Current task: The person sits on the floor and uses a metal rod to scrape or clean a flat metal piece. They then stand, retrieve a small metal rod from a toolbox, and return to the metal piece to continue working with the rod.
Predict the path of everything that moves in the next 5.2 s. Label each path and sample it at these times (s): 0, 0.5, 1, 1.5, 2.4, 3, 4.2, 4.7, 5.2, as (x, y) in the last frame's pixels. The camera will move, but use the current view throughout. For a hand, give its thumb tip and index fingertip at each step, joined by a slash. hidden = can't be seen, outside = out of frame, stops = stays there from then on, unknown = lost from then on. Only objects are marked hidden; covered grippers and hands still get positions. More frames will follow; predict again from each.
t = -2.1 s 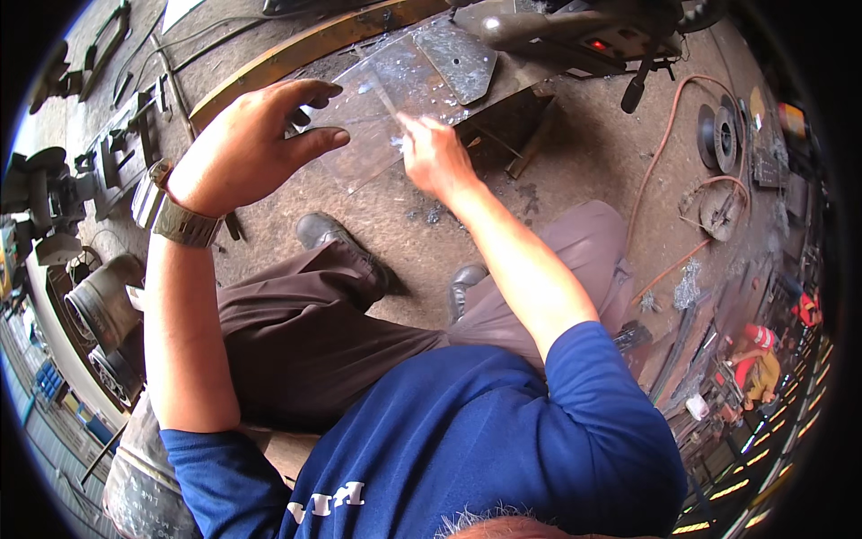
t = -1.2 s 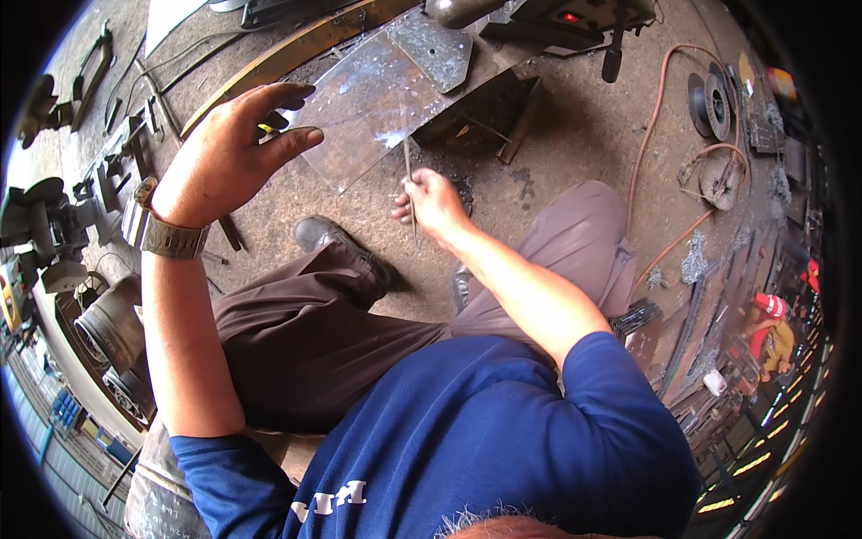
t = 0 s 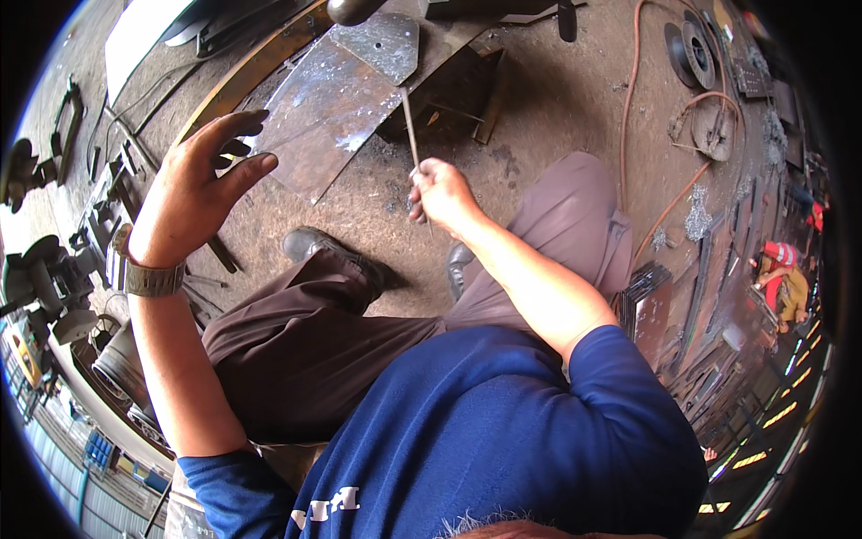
thin metal rod: (415, 155) (421, 103) (396, 102) (399, 96) (410, 91) (401, 90) (396, 82) (424, 74) (383, 119)
left hand: (273, 163)/(261, 121) (263, 167)/(253, 122) (262, 171)/(252, 120) (262, 172)/(253, 120) (265, 168)/(256, 116) (260, 186)/(251, 133) (264, 190)/(253, 135) (274, 189)/(263, 133) (276, 185)/(268, 127)
right hand: (411, 177)/(408, 184) (427, 128)/(423, 126) (410, 108)/(411, 107) (416, 105)/(416, 110) (446, 125)/(444, 126) (429, 114)/(429, 114) (431, 102)/(415, 81) (442, 104)/(435, 90) (419, 136)/(408, 129)

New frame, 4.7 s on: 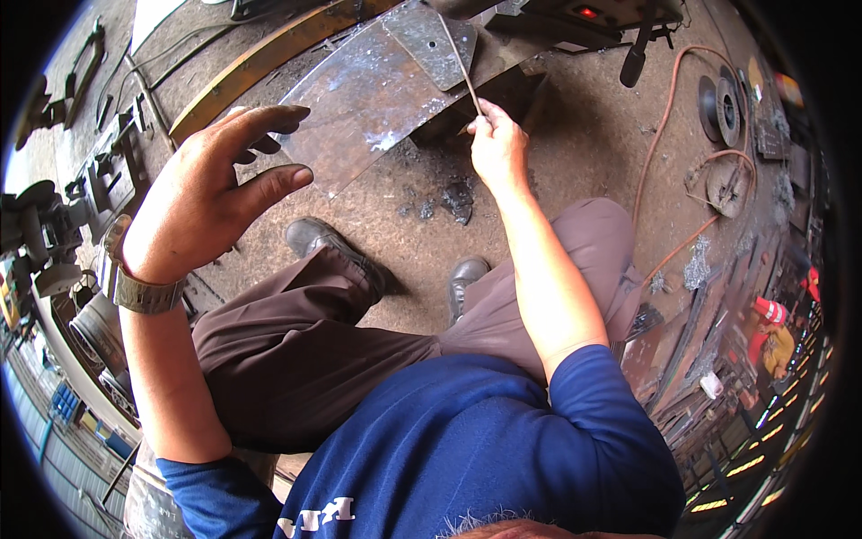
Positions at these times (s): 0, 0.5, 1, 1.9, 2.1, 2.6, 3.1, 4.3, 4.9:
thin metal rod: (469, 84) (416, 122) (415, 114) stops
left hand: (305, 182)/(301, 115) (308, 178)/(308, 110) (310, 176)/(304, 112) (309, 184)/(307, 118) (323, 188)/(318, 122) (316, 193)/(311, 123) (308, 190)/(310, 122) (319, 194)/(317, 126) (324, 192)/(319, 122)
right hand: (482, 118)/(476, 102) (451, 146)/(440, 137) (437, 140)/(431, 121) (428, 136)/(451, 117) (426, 138)/(449, 118) (424, 143)/(448, 121) stops

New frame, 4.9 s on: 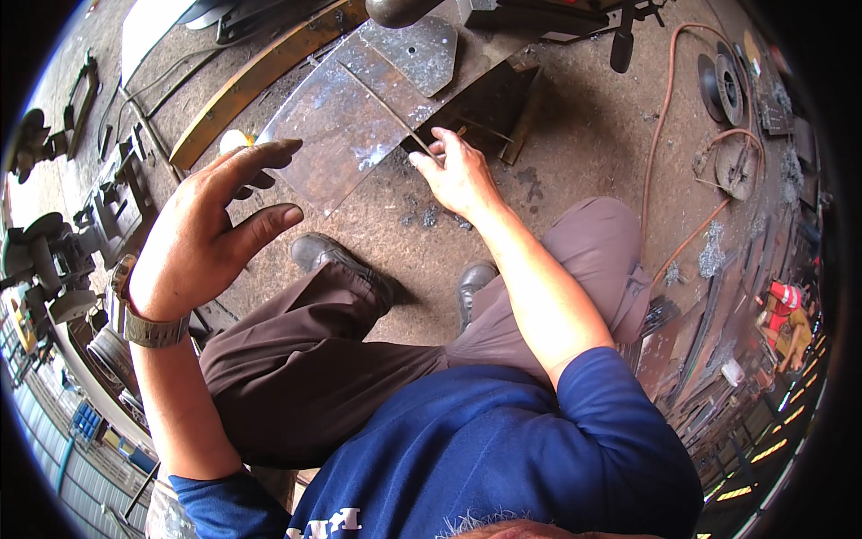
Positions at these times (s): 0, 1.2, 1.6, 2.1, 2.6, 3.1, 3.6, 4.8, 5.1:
thin metal rod: (399, 123) (400, 120) (403, 121) (402, 123) (450, 92) (455, 100) (431, 119) (439, 107) (423, 117)
right hand: (413, 158)/(439, 130) (414, 160)/(440, 134) (415, 160)/(439, 132) (425, 150)/(431, 135) (457, 128)/(458, 128) (450, 141)/(452, 144) (434, 151)/(434, 159) (445, 130)/(441, 132) (437, 131)/(435, 133)

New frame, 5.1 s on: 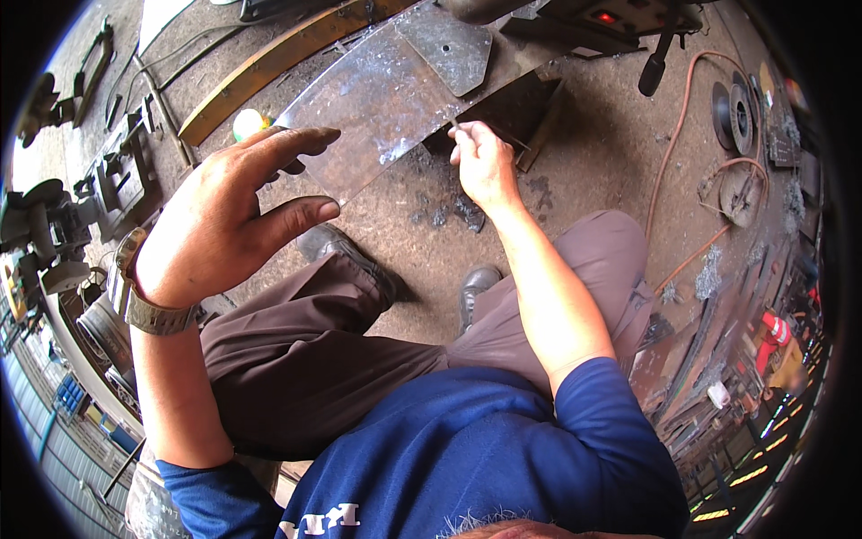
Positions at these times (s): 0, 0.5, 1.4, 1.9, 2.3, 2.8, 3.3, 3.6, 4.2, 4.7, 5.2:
thin metal rod: (448, 116) (440, 122) (424, 144) (439, 134) (416, 147) (391, 169) (393, 151) (402, 145) (410, 119) stops
right hand: (461, 131)/(458, 133) (441, 154)/(442, 158) (424, 180)/(427, 187) (425, 180)/(427, 187) (416, 192)/(417, 200) (407, 204)/(407, 210) (417, 187)/(415, 188) (430, 173)/(427, 173) (437, 166)/(447, 143) (435, 162)/(444, 144) (475, 115)/(464, 92)

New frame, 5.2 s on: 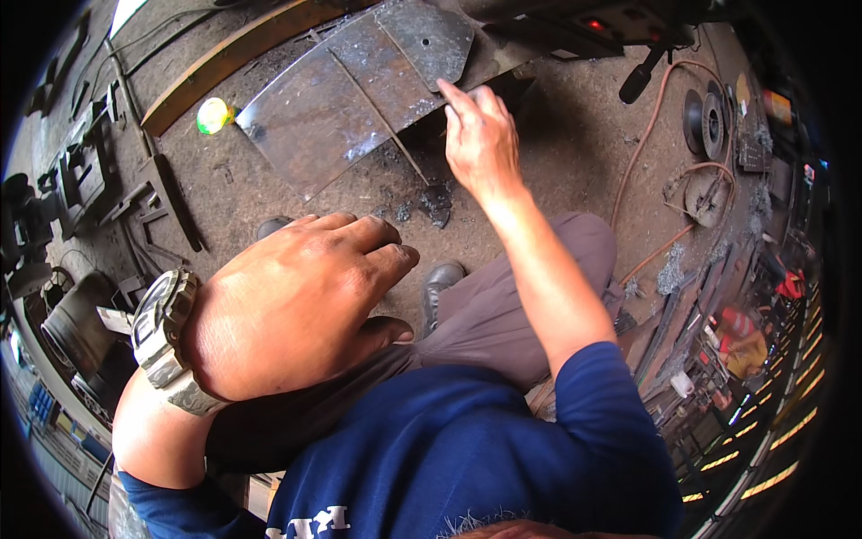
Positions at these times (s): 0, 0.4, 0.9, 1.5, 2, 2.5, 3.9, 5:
left hand: (387, 334)/(404, 255) (372, 332)/(394, 252) (374, 329)/(398, 241) (372, 326)/(390, 233) (371, 322)/(374, 260) (366, 297)/(347, 245) (364, 292)/(351, 234) (367, 297)/(354, 238)
right hand: (450, 111)/(441, 87) (436, 84)/(415, 62) (475, 54)/(474, 38) (469, 55)/(467, 31) (335, 141)/(348, 129) (300, 188)/(291, 198) (302, 178)/(305, 197) (307, 183)/(306, 203)

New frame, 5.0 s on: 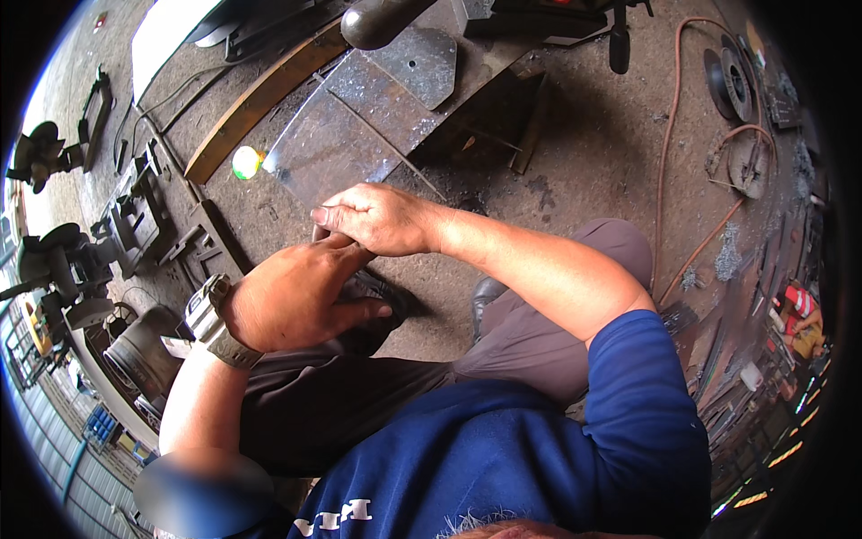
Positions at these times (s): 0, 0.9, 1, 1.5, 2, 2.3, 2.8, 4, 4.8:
left hand: (378, 315)/(367, 262) (395, 242)/(382, 223) (359, 237)/(352, 221) (301, 499)/(296, 492) unknown
right hand: (316, 218)/(324, 235) (343, 227)/(347, 211) (342, 251)/(350, 227) (706, 378)/(710, 370) (724, 466)/(729, 449) (739, 458)/(736, 451) unknown

